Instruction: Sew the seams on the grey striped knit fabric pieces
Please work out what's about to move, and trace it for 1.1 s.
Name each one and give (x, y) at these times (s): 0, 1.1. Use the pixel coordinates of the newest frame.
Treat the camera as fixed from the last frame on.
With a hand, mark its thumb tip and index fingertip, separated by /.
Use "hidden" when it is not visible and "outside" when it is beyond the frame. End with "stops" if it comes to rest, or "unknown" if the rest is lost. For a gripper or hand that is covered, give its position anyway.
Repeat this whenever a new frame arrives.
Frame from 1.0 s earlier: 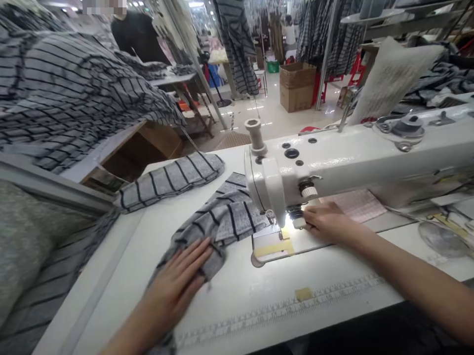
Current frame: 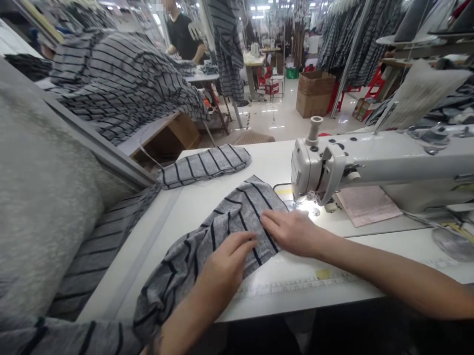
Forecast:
right hand: (271, 223)/(266, 224) (319, 224)/(322, 229)

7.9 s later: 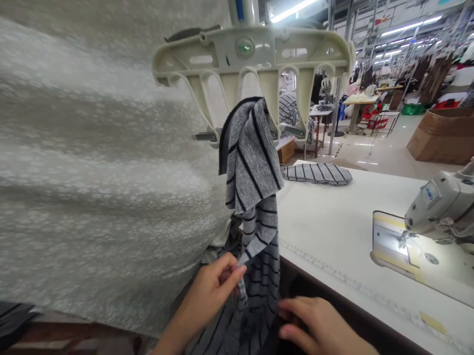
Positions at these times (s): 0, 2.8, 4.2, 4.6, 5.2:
grey striped garment panel: (253, 237) (339, 230) (391, 219) stops
small grey striped pocket piece: (317, 174) (317, 174) (332, 168) (419, 283) (434, 304)
left hand: (246, 265)/(237, 280) (336, 216)/(335, 210) (338, 160)/(332, 157) (454, 274)/(446, 274) (400, 283)/(405, 283)

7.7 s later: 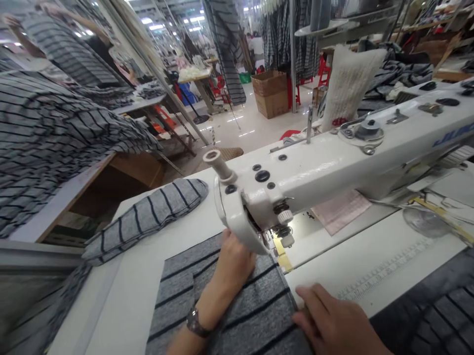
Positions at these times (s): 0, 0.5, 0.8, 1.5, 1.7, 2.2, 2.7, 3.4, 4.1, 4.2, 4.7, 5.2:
grey striped garment panel: (181, 296) (172, 326) (204, 324) (201, 312) (199, 317) (189, 299) (186, 299) (189, 320) (195, 333) (197, 334) (199, 321) (195, 311)
small grey striped pocket piece: (252, 306) (254, 320) (294, 297) (289, 289) (290, 292) (275, 297) (250, 309) (257, 330) (258, 312) (258, 309) (257, 303) (253, 299)
left hand: (253, 239)/(257, 243) (263, 269)/(270, 253) (274, 260)/(269, 248) (273, 251)/(265, 243) (272, 253)/(263, 240) (261, 258)/(255, 238) (260, 241)/(261, 246) (227, 300)/(231, 299) outside/(300, 341) outside/(303, 347) outside/(309, 339) outside/(309, 344)
right hand: (299, 316)/(293, 301) (295, 282)/(276, 273) (305, 242)/(285, 244) (296, 230)/(294, 238) (302, 229)/(297, 238) (295, 250)/(287, 250) (290, 261)/(280, 257) outside outside outside outside (328, 311)/(306, 302)

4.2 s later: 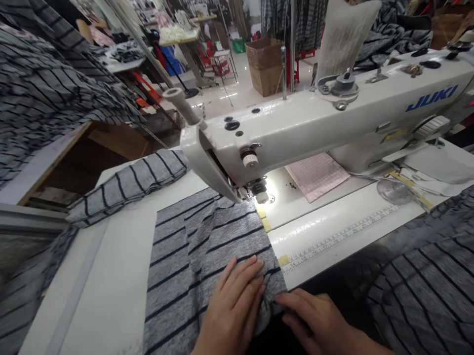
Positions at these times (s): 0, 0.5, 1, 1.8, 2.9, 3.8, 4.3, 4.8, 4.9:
grey striped garment panel: (172, 271) (175, 263) (172, 258) (170, 244) (156, 266) (155, 217) (153, 212) (178, 238) (181, 236)
small grey striped pocket piece: (233, 258) (232, 253) (230, 252) (223, 249) (224, 246) (211, 214) (211, 209) (210, 216) (204, 202)
red thread snips: hidden hidden (330, 243) (308, 242) (317, 248) hidden hidden hidden (307, 191)
left hand: (255, 292)/(269, 284) (280, 305)/(276, 280) (266, 292)/(276, 284) (246, 231)/(251, 217) (247, 274)/(265, 263) (234, 212)/(238, 217) (233, 209)/(235, 214) (235, 220)/(245, 215) (233, 213)/(243, 209)
right hand: (291, 315)/(276, 303) (298, 311)/(281, 301) (296, 261)/(277, 254) (267, 272)/(259, 271) (281, 268)/(271, 270) (263, 218)/(254, 218) (266, 215)/(259, 217) unknown

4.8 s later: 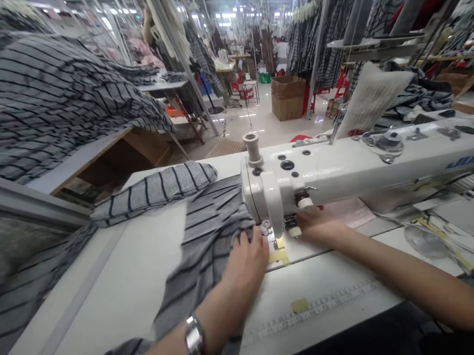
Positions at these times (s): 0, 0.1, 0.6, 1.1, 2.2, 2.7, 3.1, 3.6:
grey striped garment panel: (200, 256) (203, 255) (204, 241) (170, 278) (163, 325) (154, 335) outside outside
small grey striped pocket piece: (231, 237) (228, 220) (224, 211) (200, 256) (196, 299) (190, 328) (228, 354) (228, 344)
left hand: (255, 245)/(264, 240) (254, 236)/(262, 233) (249, 231)/(261, 231) (203, 323)/(219, 292) outside/(241, 341) (209, 307)/(228, 287) (233, 339)/(243, 314) (234, 334)/(242, 304)

